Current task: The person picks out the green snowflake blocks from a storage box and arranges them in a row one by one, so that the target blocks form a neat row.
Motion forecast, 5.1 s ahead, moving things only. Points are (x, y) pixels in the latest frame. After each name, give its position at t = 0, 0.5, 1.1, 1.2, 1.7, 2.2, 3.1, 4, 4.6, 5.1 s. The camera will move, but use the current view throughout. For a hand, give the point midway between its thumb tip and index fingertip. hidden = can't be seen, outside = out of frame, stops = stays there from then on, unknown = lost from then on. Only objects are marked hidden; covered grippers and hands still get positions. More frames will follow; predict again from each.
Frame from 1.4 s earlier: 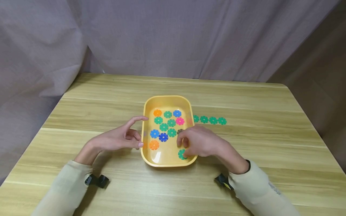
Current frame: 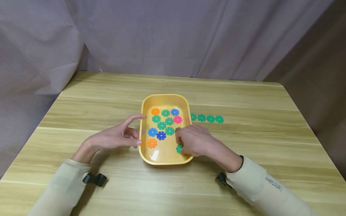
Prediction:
green snowflake block: (180, 149) (181, 150) (182, 145) (182, 144) (185, 136) (188, 127) (207, 111) (226, 110) (231, 117) (230, 119)
right hand: (188, 148) (190, 147) (189, 143) (189, 143) (189, 135) (194, 127) (214, 110) (231, 109) (236, 114) (236, 117)

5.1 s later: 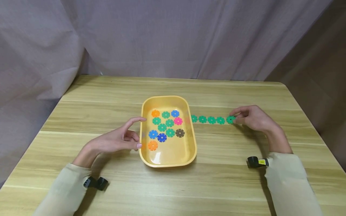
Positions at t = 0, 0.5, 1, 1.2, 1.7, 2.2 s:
right hand: (237, 118) (236, 118) (236, 119) (236, 118) (232, 108) unknown

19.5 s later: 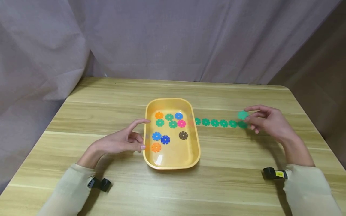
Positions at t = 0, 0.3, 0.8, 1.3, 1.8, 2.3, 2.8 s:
green snowflake block: (243, 115) (245, 115) (252, 120) (252, 125) stops
right hand: (249, 115) (252, 116) (258, 120) (258, 123) (258, 124) (257, 116) unknown

